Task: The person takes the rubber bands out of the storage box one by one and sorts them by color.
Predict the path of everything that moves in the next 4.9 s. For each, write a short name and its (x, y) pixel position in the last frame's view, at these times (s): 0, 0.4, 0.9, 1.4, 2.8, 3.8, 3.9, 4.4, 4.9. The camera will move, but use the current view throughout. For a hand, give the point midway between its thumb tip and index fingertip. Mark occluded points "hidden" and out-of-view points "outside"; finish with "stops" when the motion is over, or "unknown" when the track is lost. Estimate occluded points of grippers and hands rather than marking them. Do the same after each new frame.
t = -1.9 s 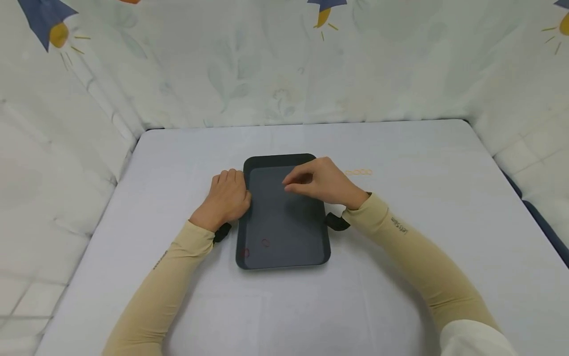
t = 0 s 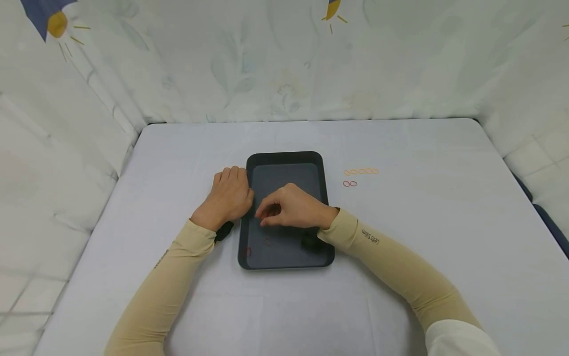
red rubber band: (268, 241) (268, 241) (268, 241) (268, 241) (267, 243) (276, 231) (280, 228) (295, 213) (318, 187)
right hand: (250, 224) (253, 233) (253, 238) (253, 242) (254, 248) (264, 235) (267, 232) (284, 213) (310, 183)

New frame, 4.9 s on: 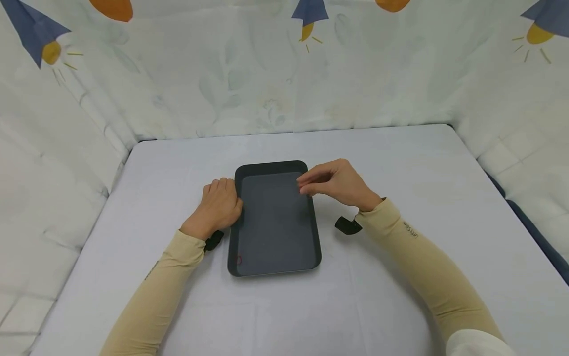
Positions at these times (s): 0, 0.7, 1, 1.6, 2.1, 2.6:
red rubber band: (300, 192) (319, 180) (326, 177) (335, 175) (341, 180) (343, 185)
right hand: (292, 189) (313, 174) (320, 171) (331, 168) (335, 175) (337, 183)

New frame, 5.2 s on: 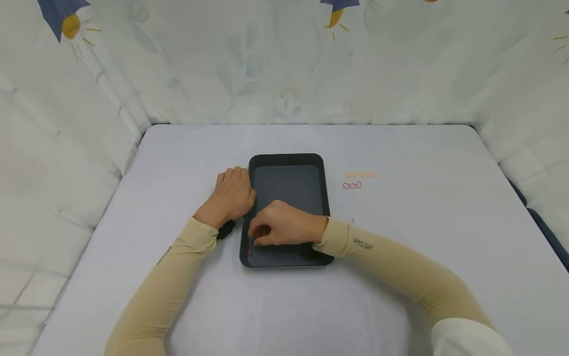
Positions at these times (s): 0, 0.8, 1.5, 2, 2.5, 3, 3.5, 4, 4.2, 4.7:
red rubber band: (250, 249) (250, 249) (253, 247) (255, 246) (263, 240) (268, 228) (284, 209) (306, 191) (315, 185) (336, 180)
right hand: (243, 244) (241, 253) (244, 256) (250, 252) (255, 241) (261, 231) (279, 210) (301, 189) (310, 184) (332, 178)

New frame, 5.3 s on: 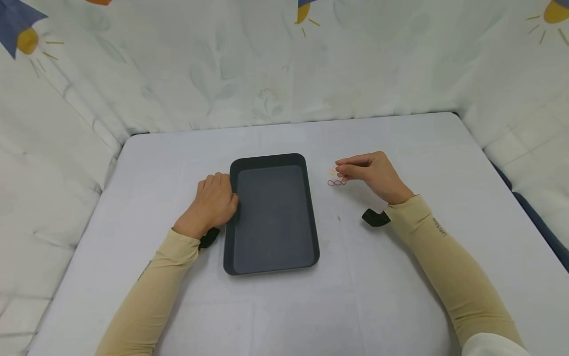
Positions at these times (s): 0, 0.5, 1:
red rubber band: (338, 169) (349, 173) (350, 179)
right hand: (331, 166) (341, 168) (344, 179)

